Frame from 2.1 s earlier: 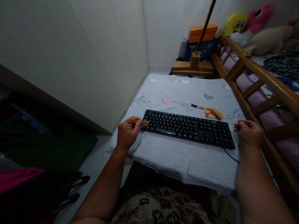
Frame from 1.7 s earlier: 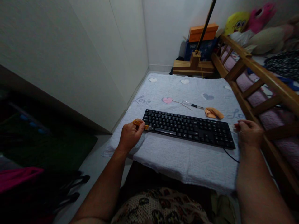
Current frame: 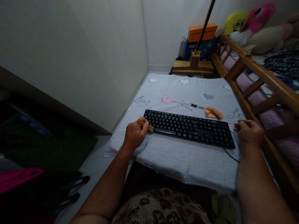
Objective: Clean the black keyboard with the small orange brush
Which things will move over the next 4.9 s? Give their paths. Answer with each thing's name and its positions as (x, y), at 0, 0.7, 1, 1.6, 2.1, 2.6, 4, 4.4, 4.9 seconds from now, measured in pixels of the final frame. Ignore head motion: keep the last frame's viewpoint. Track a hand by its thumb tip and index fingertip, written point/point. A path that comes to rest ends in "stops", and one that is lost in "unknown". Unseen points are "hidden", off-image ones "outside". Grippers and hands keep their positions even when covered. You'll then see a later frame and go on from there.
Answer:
small orange brush: (146, 125) (147, 120) (148, 121) (149, 117) (150, 115) (152, 117) (149, 122) (152, 118) (157, 115)
left hand: (148, 122)/(148, 127) (148, 117)/(148, 121) (149, 119)/(149, 123) (150, 115)/(150, 118) (152, 112)/(152, 116) (153, 115)/(153, 119) (150, 119)/(150, 124) (154, 115)/(154, 119) (159, 113)/(160, 116)

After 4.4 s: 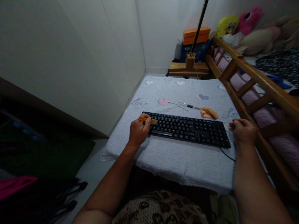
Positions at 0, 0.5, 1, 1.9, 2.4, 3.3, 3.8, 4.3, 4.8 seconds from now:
small orange brush: (149, 120) (153, 117) (155, 117) (152, 117) (153, 121) (147, 122) (146, 124) (141, 125) (149, 121)
left hand: (150, 117)/(150, 121) (155, 115)/(157, 117) (158, 116)/(158, 118) (155, 118)/(155, 121) (155, 119)/(155, 123) (150, 120)/(149, 125) (150, 125)/(149, 128) (144, 127)/(144, 128) (151, 125)/(152, 128)

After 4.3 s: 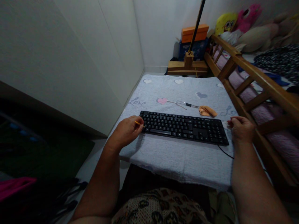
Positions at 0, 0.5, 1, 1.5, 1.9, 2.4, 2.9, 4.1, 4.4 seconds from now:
small orange brush: (139, 124) (147, 120) (155, 124) (150, 122) (146, 121) (157, 125) (142, 126) (151, 124) (159, 132)
left hand: (142, 126)/(142, 127) (149, 124)/(150, 127) (158, 125)/(158, 128) (154, 121)/(151, 123) (150, 123)/(149, 126) (160, 125)/(159, 127) (145, 126)/(144, 130) (154, 124)/(153, 125) (162, 133)/(162, 133)
right hand: (230, 120)/(230, 118) (231, 120)/(231, 118) (231, 120)/(231, 118) (231, 120)/(231, 118) (231, 120)/(231, 118) (231, 120)/(231, 118) (231, 120)/(231, 118) (226, 119)/(228, 118) (224, 119)/(224, 118)

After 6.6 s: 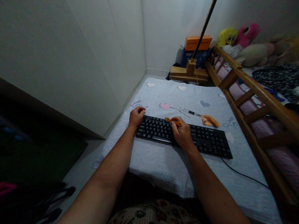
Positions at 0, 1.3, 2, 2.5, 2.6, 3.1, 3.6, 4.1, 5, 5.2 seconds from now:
small orange brush: (173, 121) (175, 123) (179, 123) (180, 123) (180, 123) (183, 123) (184, 126) (183, 124) (187, 127) (189, 126)
right hand: (172, 121)/(170, 122) (173, 122)/(173, 124) (178, 120)/(177, 124) (179, 121)/(177, 124) (180, 121)/(178, 124) (183, 121)/(181, 124) (185, 122)/(182, 126) (183, 122)/(181, 125) (188, 123)/(186, 126) (190, 123)/(187, 127)

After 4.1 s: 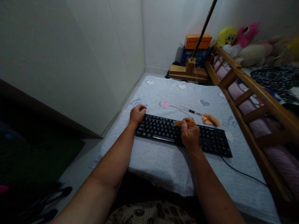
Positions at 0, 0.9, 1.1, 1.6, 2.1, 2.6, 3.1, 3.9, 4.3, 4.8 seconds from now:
small orange brush: (184, 123) (188, 125) (190, 125) (188, 125) (193, 124) (192, 124) (197, 124) (202, 125) (201, 124) (185, 122)
right hand: (184, 121)/(182, 124) (189, 122)/(187, 125) (191, 122)/(188, 125) (188, 121)/(185, 124) (195, 120)/(191, 124) (193, 120)/(190, 124) (198, 120)/(196, 123) (203, 120)/(200, 122) (201, 120)/(198, 121) (185, 121)/(185, 121)

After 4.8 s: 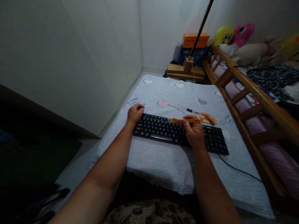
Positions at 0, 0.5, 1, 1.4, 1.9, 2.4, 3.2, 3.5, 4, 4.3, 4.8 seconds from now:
small orange brush: (183, 121) (172, 123) (179, 123) (185, 124) (191, 124) (198, 124) (201, 124) stops
right hand: (183, 119)/(183, 120) (172, 123)/(170, 124) (178, 122)/(177, 124) (183, 122)/(184, 124) (190, 122)/(190, 125) (195, 123)/(195, 127) unknown

